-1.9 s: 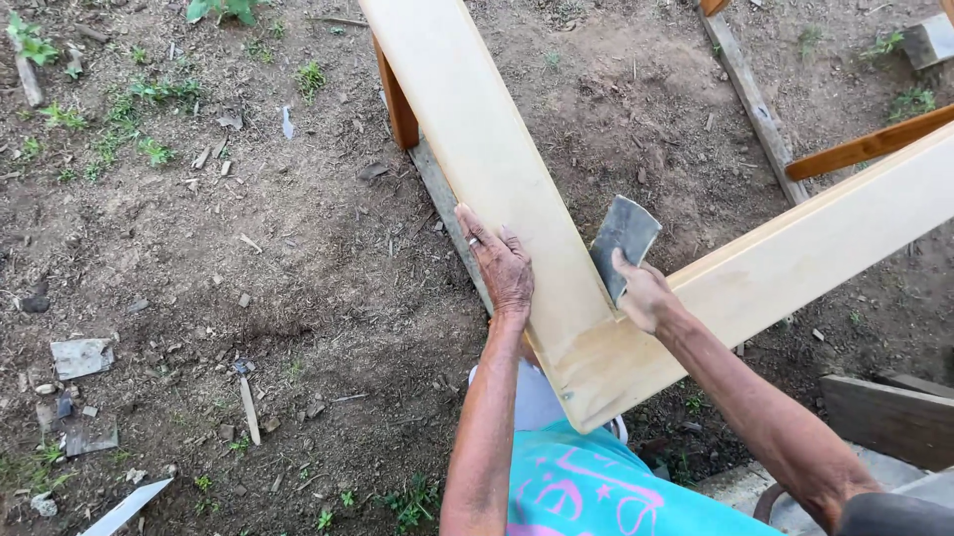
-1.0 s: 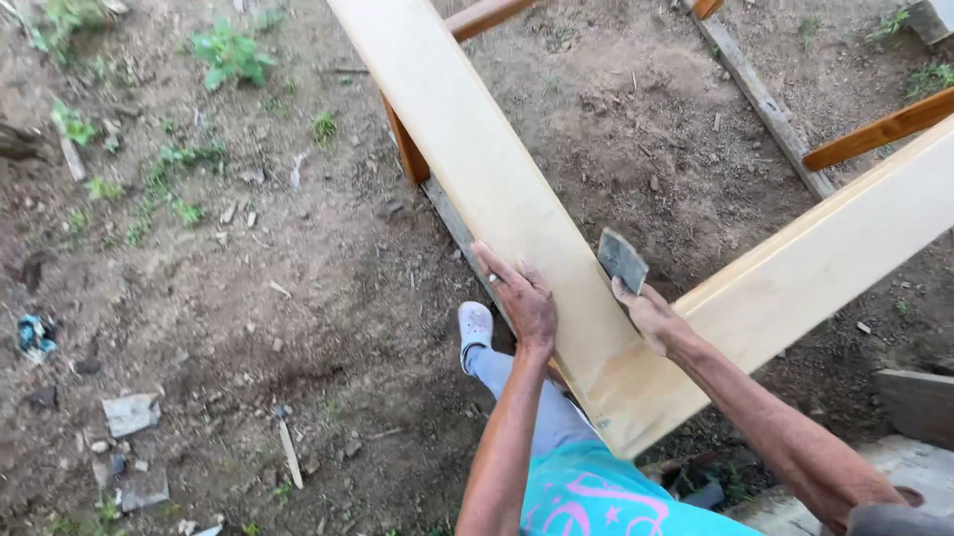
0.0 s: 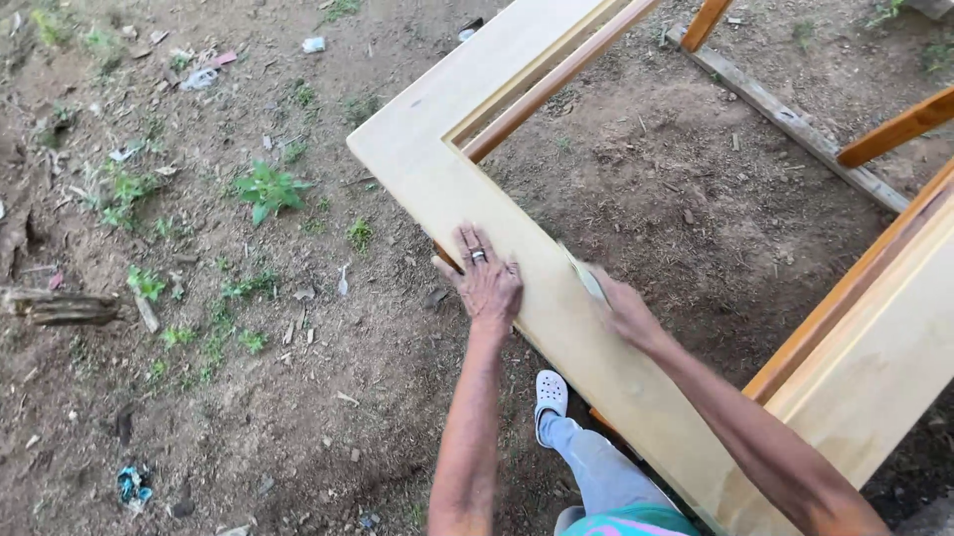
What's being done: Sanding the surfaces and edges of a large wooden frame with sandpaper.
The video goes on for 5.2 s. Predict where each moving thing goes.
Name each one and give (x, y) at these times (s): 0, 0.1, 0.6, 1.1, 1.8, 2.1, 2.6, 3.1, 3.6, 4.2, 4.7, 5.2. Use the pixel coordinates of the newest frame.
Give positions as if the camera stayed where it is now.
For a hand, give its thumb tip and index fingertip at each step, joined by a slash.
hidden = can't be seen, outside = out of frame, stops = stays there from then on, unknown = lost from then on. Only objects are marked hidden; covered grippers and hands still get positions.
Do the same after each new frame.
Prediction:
dark gray folded sandpaper: (590, 283) (637, 332) (626, 322) (492, 186) (683, 388) (667, 371) (556, 246) (722, 429) (564, 281) (689, 378) (535, 215) (663, 356)
left hand: (511, 253)/(473, 225) (504, 246)/(465, 219) (487, 228)/(443, 207) (491, 231)/(451, 210) (494, 238)/(454, 212) (501, 238)/(463, 213) (507, 237)/(487, 207) (611, 303)/(598, 299) (516, 217)/(507, 221) (531, 213)/(518, 220) (521, 198)/(518, 170) (519, 195)/(513, 166)
right hand: (594, 306)/(586, 264) (647, 353)/(634, 314) (639, 346)/(618, 298) (492, 200)/(491, 184) (697, 415)/(673, 360) (682, 397)/(672, 357) (572, 273)/(565, 234) (742, 474)/(731, 441) (575, 308)/(575, 281) (689, 384)/(689, 387) (535, 228)/(539, 249) (663, 361)/(665, 391)

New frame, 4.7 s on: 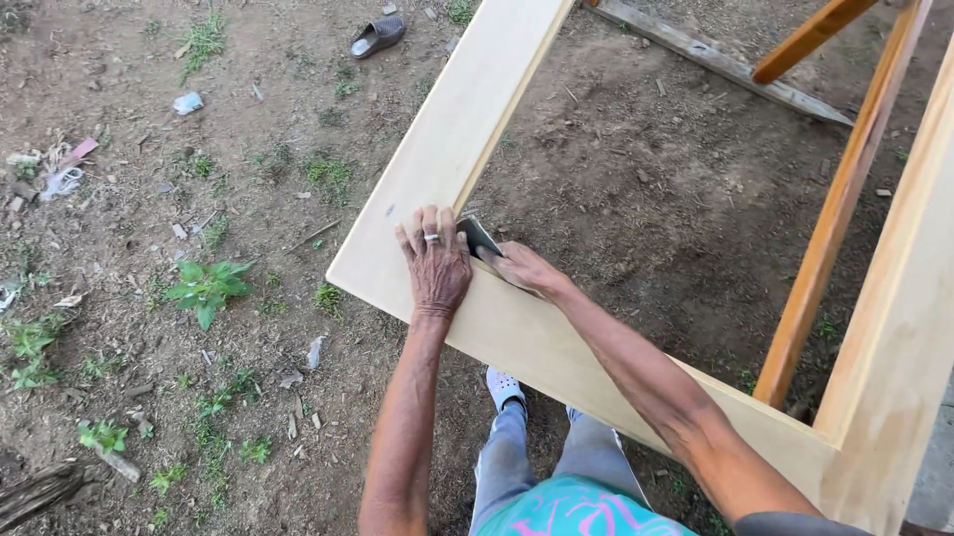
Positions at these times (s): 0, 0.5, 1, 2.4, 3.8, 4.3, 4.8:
dark gray folded sandpaper: (479, 238) (645, 326) (688, 349) (667, 369) (599, 360) (801, 460) (662, 394)
left hand: (463, 238)/(448, 210) (458, 233)/(440, 205) (461, 229)/(441, 204) (444, 232)/(404, 207) (427, 251)/(388, 223) (427, 247)/(389, 221) (371, 263)/(339, 247)
right hand: (485, 255)/(494, 269) (649, 335)/(656, 355) (692, 357)/(687, 354) (688, 390)/(682, 347) (565, 390)/(587, 343) (765, 465)/(805, 427) (637, 410)/(655, 357)

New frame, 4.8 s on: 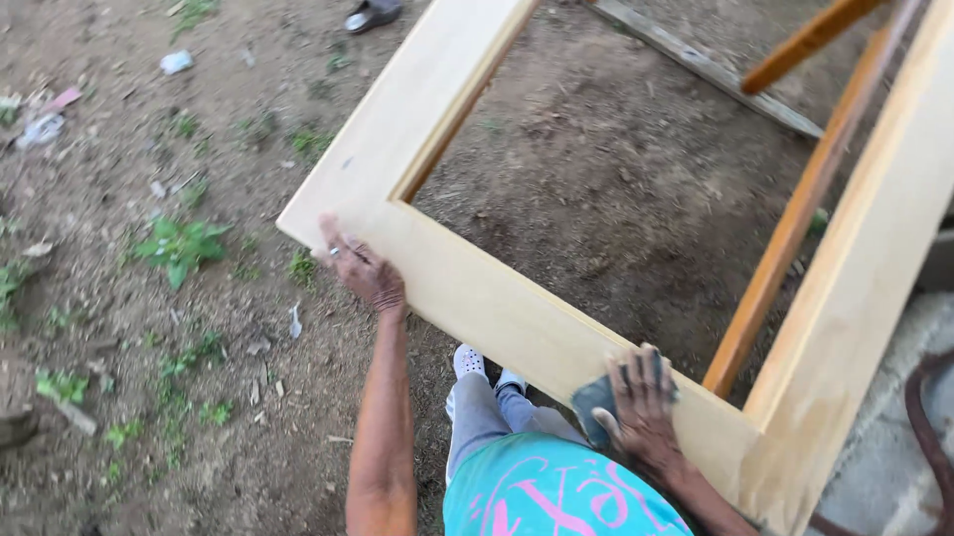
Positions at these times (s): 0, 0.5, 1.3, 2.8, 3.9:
dark gray folded sandpaper: (619, 396) (449, 275) (702, 422) (693, 404) (487, 286)
left hand: (349, 236)/(320, 218) (341, 243)/(328, 222) (363, 250)/(341, 225) (378, 238)/(334, 224) (458, 248)/(419, 218)
right hand: (593, 410)/(616, 359) (426, 301)/(419, 249) (687, 407)/(694, 372) (660, 403)/(682, 356) (511, 264)/(514, 221)

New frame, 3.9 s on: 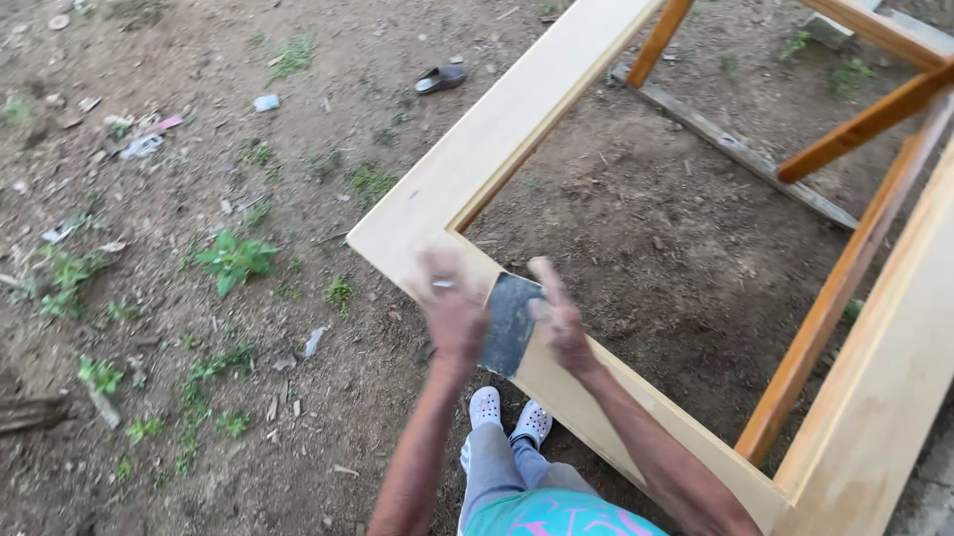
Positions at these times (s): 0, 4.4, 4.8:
dark gray folded sandpaper: (508, 323) (425, 249) (500, 219)
left hand: (485, 283)/(453, 251) (470, 277)/(450, 230) (517, 258)/(534, 223)

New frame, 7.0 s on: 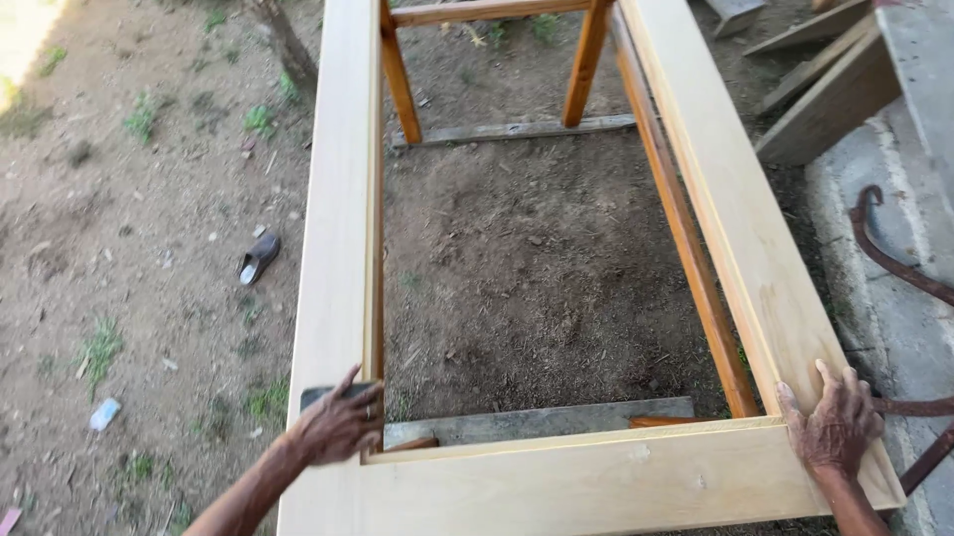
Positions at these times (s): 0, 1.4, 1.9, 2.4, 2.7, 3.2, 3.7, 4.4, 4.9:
dark gray folded sandpaper: (337, 399) (337, 248) (326, 392) (329, 319) (328, 397) (331, 390) (339, 391) (352, 363) (335, 307)
left hand: (380, 439)/(381, 422) (377, 283)/(372, 271) (371, 432)/(356, 426) (365, 363)/(353, 359) (372, 437)/(360, 429) (376, 435)/(362, 415) (379, 432)/(363, 423) (376, 398)/(388, 366) (371, 328)/(361, 294)

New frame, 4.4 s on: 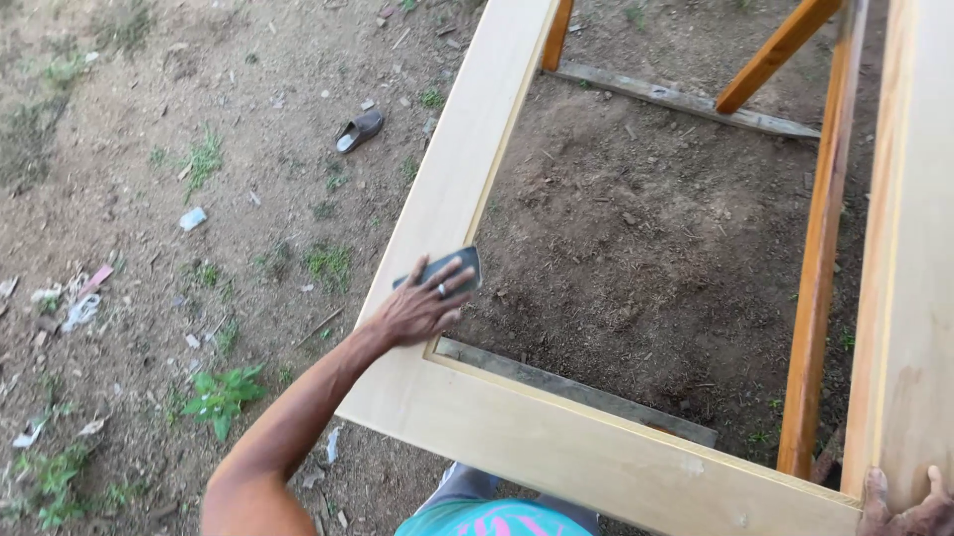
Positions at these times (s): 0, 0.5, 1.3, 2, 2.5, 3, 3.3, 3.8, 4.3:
dark gray folded sandpaper: (444, 274) (445, 215) (427, 233) (414, 332) (431, 280) (437, 223) (393, 332) (413, 270) (446, 215)
left hand: (457, 315)/(475, 289) (472, 247)/(472, 210) (460, 257)/(448, 217) (439, 367)/(438, 326) (456, 313)/(455, 272) (472, 246)/(459, 206) (425, 364)/(413, 320) (448, 298)/(434, 256) (481, 243)/(471, 204)
right hand: (872, 478)/(929, 479) (867, 455)/(928, 456) (868, 445)/(936, 436) (867, 438)/(933, 430) (868, 442)/(936, 431) (870, 445)/(939, 433) (870, 443)/(939, 431) (871, 439)/(936, 438) (879, 428)/(947, 433)

